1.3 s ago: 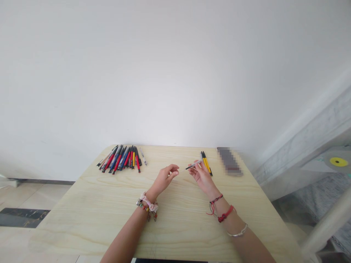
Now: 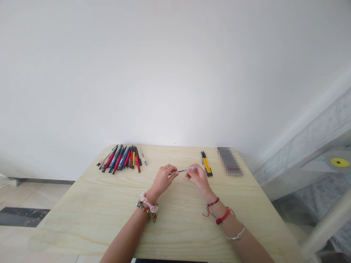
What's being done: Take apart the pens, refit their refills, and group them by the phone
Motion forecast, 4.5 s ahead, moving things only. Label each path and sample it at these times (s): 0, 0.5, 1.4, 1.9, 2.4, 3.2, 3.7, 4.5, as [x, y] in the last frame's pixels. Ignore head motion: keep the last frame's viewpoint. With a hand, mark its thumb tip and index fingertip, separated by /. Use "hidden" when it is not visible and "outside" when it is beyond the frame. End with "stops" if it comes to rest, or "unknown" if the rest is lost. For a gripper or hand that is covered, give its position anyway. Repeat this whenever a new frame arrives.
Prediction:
clear ballpoint pen: [182, 171] [182, 170] [182, 172] [180, 173] [173, 166] [175, 171] [174, 169] [176, 171]
right hand: [187, 169]/[190, 169] [190, 172]/[191, 166] [190, 172]/[189, 174] [189, 171]/[192, 180] [183, 179]/[182, 169] [178, 188]/[175, 181] [179, 185]/[176, 181] [178, 189]/[175, 182]

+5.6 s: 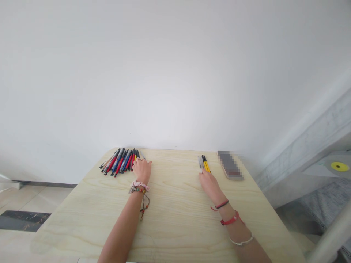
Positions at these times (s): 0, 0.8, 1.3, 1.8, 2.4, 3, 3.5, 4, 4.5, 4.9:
clear ballpoint pen: [143, 157] [169, 162] [184, 174] [185, 175] [183, 173] [182, 175] [164, 171] [162, 168] [160, 171] [164, 172]
clear pen front barrel: hidden hidden hidden hidden hidden hidden [197, 166] [190, 175] stops
left hand: [150, 161]/[145, 162] [165, 168]/[164, 173] [175, 178]/[176, 178] [176, 177]/[177, 183] [174, 176]/[175, 178] [172, 176]/[174, 179] [163, 171]/[165, 173] [161, 168]/[162, 169] [159, 170]/[159, 171] [163, 173]/[161, 171]
right hand: [204, 175]/[200, 180] [193, 172]/[191, 175] [195, 166]/[197, 176] unknown

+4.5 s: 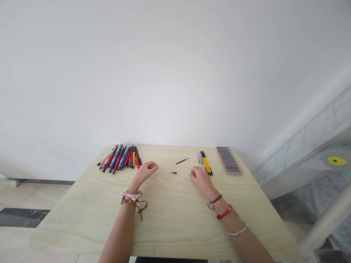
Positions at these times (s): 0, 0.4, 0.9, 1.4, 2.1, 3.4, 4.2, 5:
clear ballpoint pen: [160, 167] [164, 168] [164, 167] [164, 167] [163, 168] [163, 168] [165, 166] [180, 173]
small black pen clicker: [174, 172] [174, 172] [174, 172] [174, 172] [193, 176] [188, 175] [191, 168] [186, 171]
left hand: [158, 166]/[159, 167] [162, 169]/[160, 167] [162, 167]/[160, 164] [163, 166]/[162, 164] [185, 179]/[185, 177] [185, 175]/[183, 174] [165, 167]/[167, 165] [177, 173]/[180, 172]
right hand: [193, 174]/[191, 175] [190, 173]/[188, 171] [193, 176]/[192, 177] [194, 178]/[193, 179] [194, 176]/[193, 177] [188, 175]/[185, 175] [192, 169]/[189, 169] [188, 173]/[187, 167]

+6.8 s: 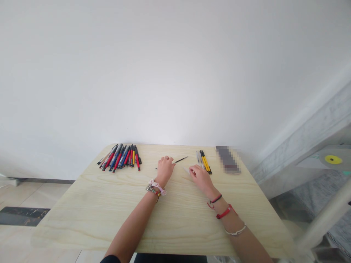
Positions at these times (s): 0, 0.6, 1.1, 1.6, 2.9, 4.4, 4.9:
thin black pen refill: [181, 159] [175, 159] [175, 163] [181, 169] [178, 169] [182, 171] [178, 167]
clear pen front barrel: [187, 171] [187, 171] [187, 171] hidden hidden hidden [172, 187]
left hand: [174, 163]/[173, 161] [167, 158]/[170, 159] [168, 161]/[170, 163] [174, 170]/[176, 171] [171, 171]/[173, 171] [175, 173]/[177, 174] [171, 170]/[174, 171]
right hand: [191, 170]/[188, 171] [192, 169]/[189, 171] [191, 169]/[188, 167] [190, 166]/[189, 166] [194, 171]/[192, 172] [187, 169]/[188, 170] [175, 190]/[174, 189]

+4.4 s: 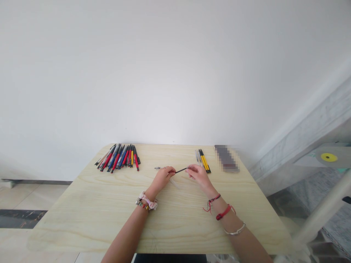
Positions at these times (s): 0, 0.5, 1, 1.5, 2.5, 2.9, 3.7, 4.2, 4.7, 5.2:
clear ballpoint pen: [159, 168] [159, 168] hidden hidden hidden [163, 168] [169, 166] [177, 170] stops
thin black pen refill: [181, 170] [178, 166] [175, 166] [176, 168] [181, 172] [186, 167] [185, 168] [179, 170] hidden hidden
clear pen front barrel: hidden [172, 186] [193, 165] [192, 165] [185, 177] [192, 170] [192, 170] [187, 170] hidden hidden
left hand: [174, 172]/[176, 173] [170, 170]/[173, 171] [167, 168]/[170, 169] [168, 168]/[171, 170] [171, 169]/[169, 157] [162, 169]/[164, 169] [164, 165]/[166, 165] [169, 169]/[171, 169] stops
right hand: [186, 169]/[187, 169] [174, 190]/[173, 189] [197, 166]/[196, 164] [196, 166]/[195, 164] [184, 175]/[181, 175] [191, 171]/[189, 169] [193, 171]/[189, 169] [190, 171]/[187, 169] [189, 170]/[189, 174] [189, 170]/[189, 175]

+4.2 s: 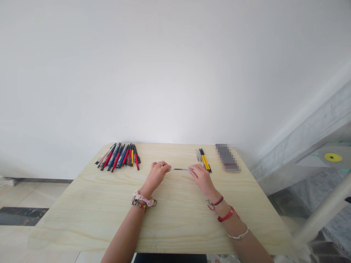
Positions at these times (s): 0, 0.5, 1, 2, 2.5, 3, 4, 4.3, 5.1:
left hand: [169, 169]/[171, 169] [170, 169]/[173, 169] [170, 169]/[173, 169] [171, 169]/[172, 169] [173, 171]/[175, 170] [174, 169]/[175, 167] [180, 173]/[180, 174] stops
right hand: [190, 170]/[187, 169] [189, 170]/[189, 174] [189, 169]/[189, 175] [190, 171]/[188, 168] [192, 168]/[192, 172] [183, 180]/[180, 170] [182, 180]/[179, 180] stops

